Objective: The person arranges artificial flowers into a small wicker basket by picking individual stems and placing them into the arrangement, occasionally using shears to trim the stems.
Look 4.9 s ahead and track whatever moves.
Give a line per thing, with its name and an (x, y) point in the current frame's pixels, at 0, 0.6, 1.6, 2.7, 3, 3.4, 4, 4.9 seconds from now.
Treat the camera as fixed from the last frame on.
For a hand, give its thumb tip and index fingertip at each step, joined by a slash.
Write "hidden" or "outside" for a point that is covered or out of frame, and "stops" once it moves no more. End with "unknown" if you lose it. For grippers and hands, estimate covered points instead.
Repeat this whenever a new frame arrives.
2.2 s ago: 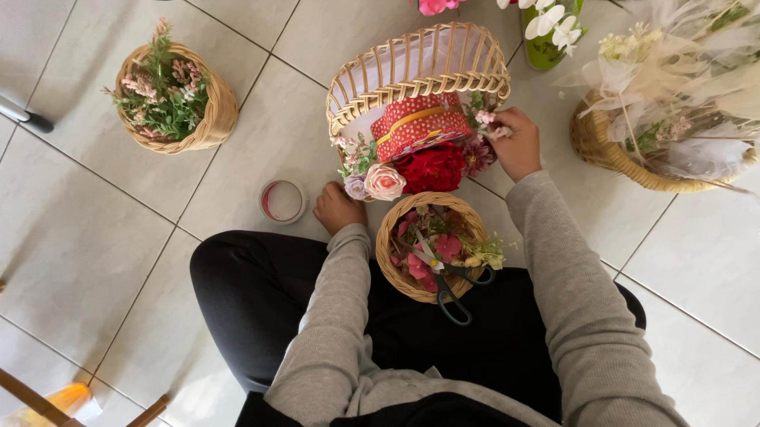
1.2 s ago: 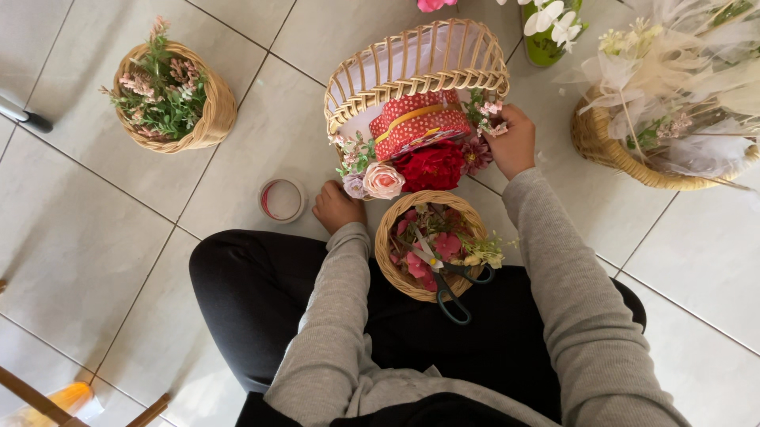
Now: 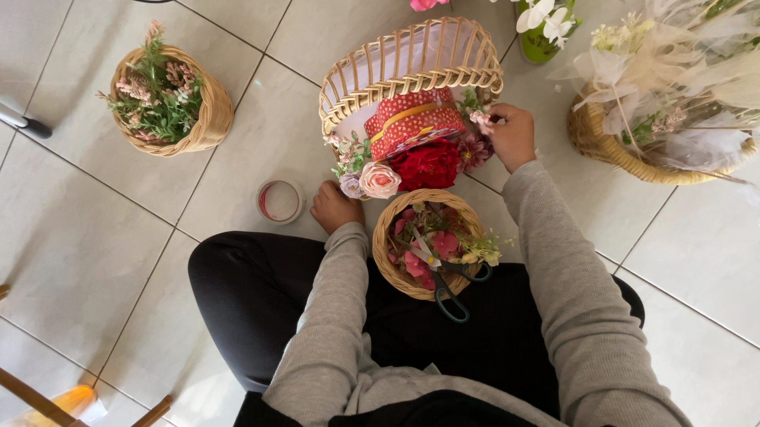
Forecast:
pale pink blossom sprig: (477, 114) (476, 116) (476, 115) (478, 138) stops
pale pink blossom sprig: (348, 149) (348, 149) (348, 149) (348, 149) (363, 141) (351, 140) (344, 129) (353, 140)
left hand: (342, 188)/(337, 190) (342, 189)/(337, 191) (343, 189)/(337, 190) (329, 181)/(323, 168) (355, 154)/(355, 128) (336, 148)/(340, 126) (341, 136)/(341, 130) (345, 146)/(348, 142)
right hand: (478, 122)/(483, 113) (475, 117)/(481, 115) (473, 123)/(478, 118) (529, 121)/(517, 109) (552, 131)/(543, 120) (572, 145)/(572, 137) (547, 152)/(547, 143) (551, 149)/(552, 140)

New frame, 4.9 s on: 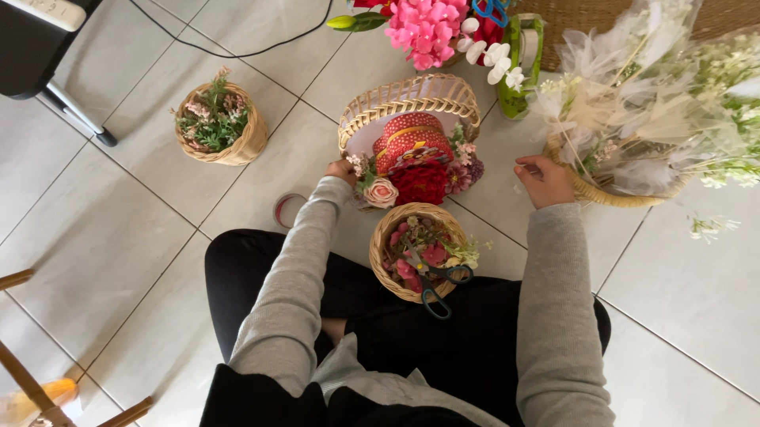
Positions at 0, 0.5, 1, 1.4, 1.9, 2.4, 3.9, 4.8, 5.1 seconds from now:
pale pink blossom sprig: (361, 167) (360, 168) (366, 168) (367, 163) (359, 167) (357, 168) (338, 150) stops
left hand: (354, 173)/(356, 170) (358, 172)/(362, 162) (359, 169)/(360, 162) (363, 169)/(363, 164) (352, 172)/(355, 163) (355, 178)/(353, 169) (356, 165)/(351, 134) (394, 162)/(389, 130) (394, 163)/(388, 131)
right hand: (518, 167)/(519, 161) (512, 167)/(514, 160) (508, 169)/(511, 160) (505, 172)/(509, 160) (502, 174)/(506, 163) (499, 174)/(502, 165) (489, 176)/(493, 165) (452, 159)/(458, 152) (452, 163)/(461, 147)

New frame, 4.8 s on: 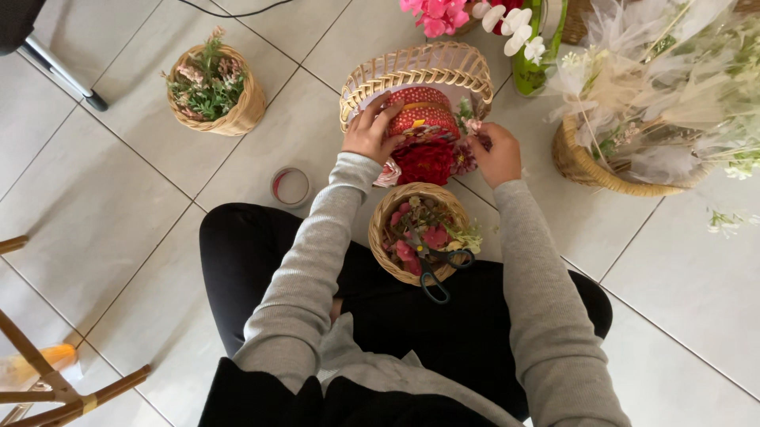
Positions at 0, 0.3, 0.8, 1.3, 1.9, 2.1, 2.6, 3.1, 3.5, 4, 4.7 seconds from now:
wicker flower basket with handle: (417, 114) (417, 114) (417, 114) (417, 114) (412, 97) stops
small round basket of flower cuttings: (419, 234) (419, 234) (419, 234) (419, 234) (419, 234) (419, 234) (412, 227) (402, 213) (416, 234) (368, 217) (280, 65)
dark-handled scissors: (430, 260) (430, 260) (430, 260) (430, 260) (430, 260) (430, 260) (430, 260) (430, 260) (415, 267) (601, 333) (539, 196)
pale pink blossom sprig: (469, 121) (470, 121) (467, 122) (468, 119) (460, 103) stops
left hand: (405, 138)/(401, 103) (405, 140)/(400, 105) (403, 138)/(398, 104) (359, 138)/(375, 117) (357, 191)/(351, 153) (344, 174)/(342, 169) (384, 233)/(375, 213) (373, 231)/(354, 207) (387, 243)/(372, 212) (344, 205)/(350, 177) (256, 79)/(230, 74)
right hand: (468, 138)/(475, 130) (468, 142)/(479, 125) (468, 145)/(468, 148) (463, 143)/(464, 143) (478, 173)/(488, 138) (511, 163)/(518, 138) (453, 222)/(461, 216) (426, 275)/(465, 248) (415, 297)/(438, 275) (586, 339)/(600, 337) (536, 216)/(550, 211)

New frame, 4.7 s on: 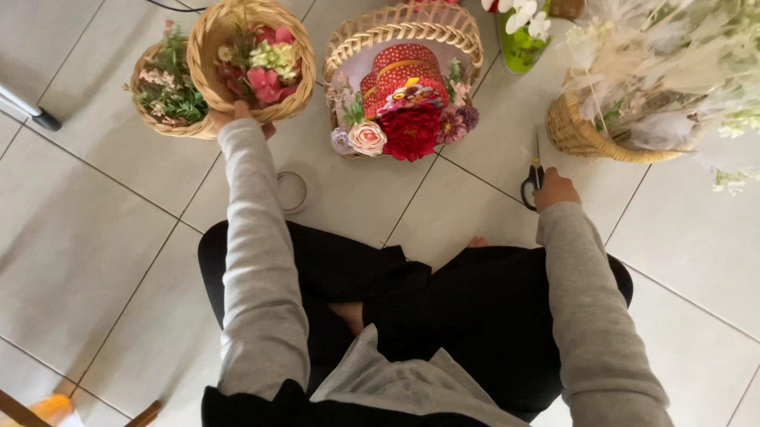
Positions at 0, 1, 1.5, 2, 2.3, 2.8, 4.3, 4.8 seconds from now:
wicker flower basket with handle: (404, 83) (407, 86) (415, 144) stops
small round basket of flower cuttings: (252, 62) (277, 38) stops
dark-handled scissors: (536, 173) (541, 156) stops
left hand: (227, 79)/(196, 76) (331, 123)/(337, 136) (333, 172)/(319, 162) (426, 139)/(420, 118) (436, 140)/(430, 123) (441, 149)/(435, 144) (419, 160)/(415, 151) (437, 187)/(450, 156)
right hand: (534, 193)/(546, 186) (468, 161)/(476, 119) (501, 191)/(492, 167) (516, 174)/(515, 160) (512, 170)/(511, 155) (504, 172)/(509, 155) (504, 172)/(507, 156) (506, 175)/(512, 161)

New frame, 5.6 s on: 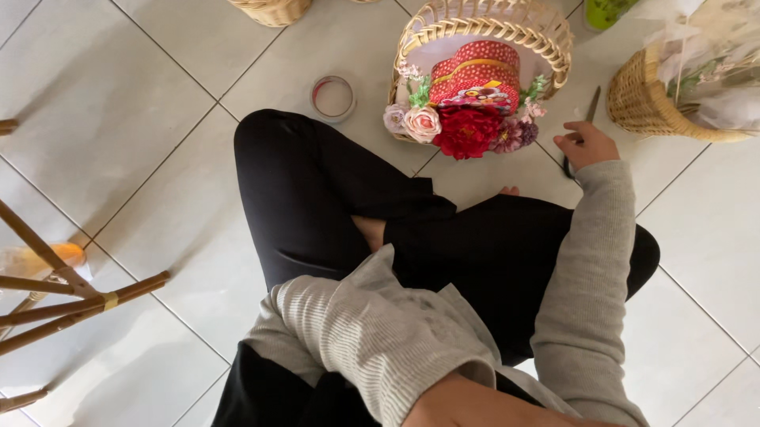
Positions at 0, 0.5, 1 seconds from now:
right hand: (559, 137)/(566, 128) (538, 143)/(549, 135) (556, 118)/(567, 92)

